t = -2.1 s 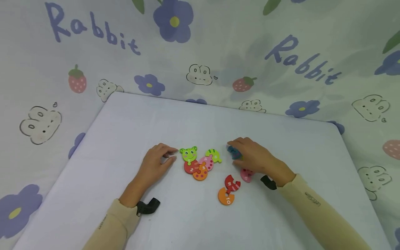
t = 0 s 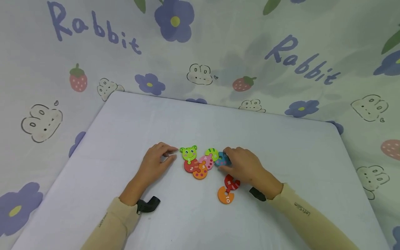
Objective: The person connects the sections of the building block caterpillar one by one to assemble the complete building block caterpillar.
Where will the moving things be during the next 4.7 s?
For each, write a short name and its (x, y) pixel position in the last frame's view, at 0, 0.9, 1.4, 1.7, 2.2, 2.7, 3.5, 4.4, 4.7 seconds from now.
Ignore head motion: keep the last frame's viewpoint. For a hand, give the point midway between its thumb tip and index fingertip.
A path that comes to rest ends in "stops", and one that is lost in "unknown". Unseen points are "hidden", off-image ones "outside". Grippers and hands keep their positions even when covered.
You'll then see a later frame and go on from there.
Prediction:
pink dotted caterpillar piece: (247, 174) (247, 174) (247, 174) (247, 174) (250, 176) (250, 177) (250, 176) (251, 181) (251, 181)
right hand: (219, 163) (221, 165) (233, 171) (241, 176) (246, 182) (245, 182) (245, 182) (249, 166) (243, 162)

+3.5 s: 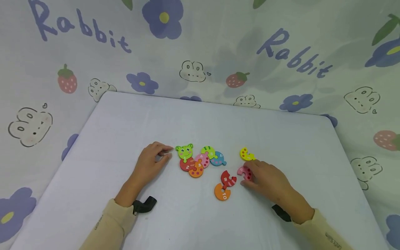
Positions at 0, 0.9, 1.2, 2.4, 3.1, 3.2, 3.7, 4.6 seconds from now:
yellow dotted caterpillar piece: (247, 154) (247, 154) (243, 155) (228, 162) stops
right hand: (241, 178) (244, 162) (238, 158) (222, 164) (219, 165) (219, 165) (229, 163) (239, 181)

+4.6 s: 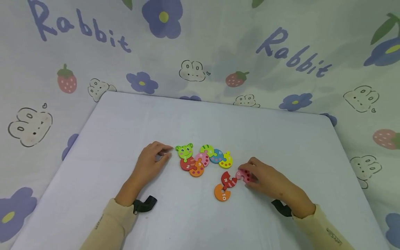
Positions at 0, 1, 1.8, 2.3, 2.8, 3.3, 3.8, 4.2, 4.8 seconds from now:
pink dotted caterpillar piece: (244, 175) (242, 170) (230, 151) stops
right hand: (239, 180) (239, 175) (226, 155) stops

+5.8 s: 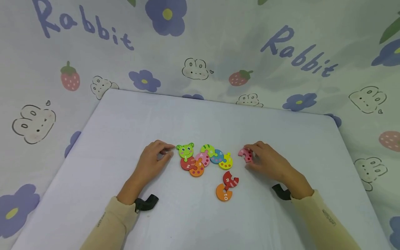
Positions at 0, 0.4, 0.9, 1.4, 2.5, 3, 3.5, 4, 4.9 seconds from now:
pink dotted caterpillar piece: (246, 155) (245, 154) (245, 154) (245, 154) hidden hidden (246, 156) (249, 157) (238, 147)
red striped number 8 piece: (230, 180) (230, 180) (230, 178) (242, 173) (231, 153) stops
right hand: (243, 159) (234, 171) (225, 183) (235, 177) (227, 155) (227, 158) (238, 159) (243, 159) (232, 149)

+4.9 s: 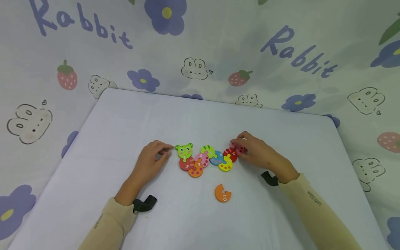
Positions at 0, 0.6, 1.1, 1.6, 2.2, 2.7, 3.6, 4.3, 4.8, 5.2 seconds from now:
orange number 10 piece: (223, 194) (223, 194) (223, 194) (223, 194) (237, 188) (248, 184) (254, 165) (246, 155) (244, 154) (247, 157)
right hand: (231, 150) (229, 151) (236, 151) (223, 189) (227, 202) (244, 187) (249, 167) (241, 157) (239, 155) (242, 159)

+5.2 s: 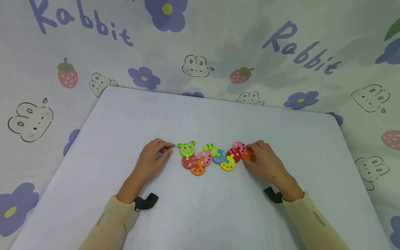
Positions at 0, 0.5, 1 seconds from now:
pink dotted caterpillar piece: (240, 147) (244, 153) (246, 156)
red striped number 8 piece: (234, 155) (237, 160) (238, 162)
orange number 10 piece: (249, 155) (251, 163) (253, 166)
right hand: (244, 157) (248, 167) (249, 170)

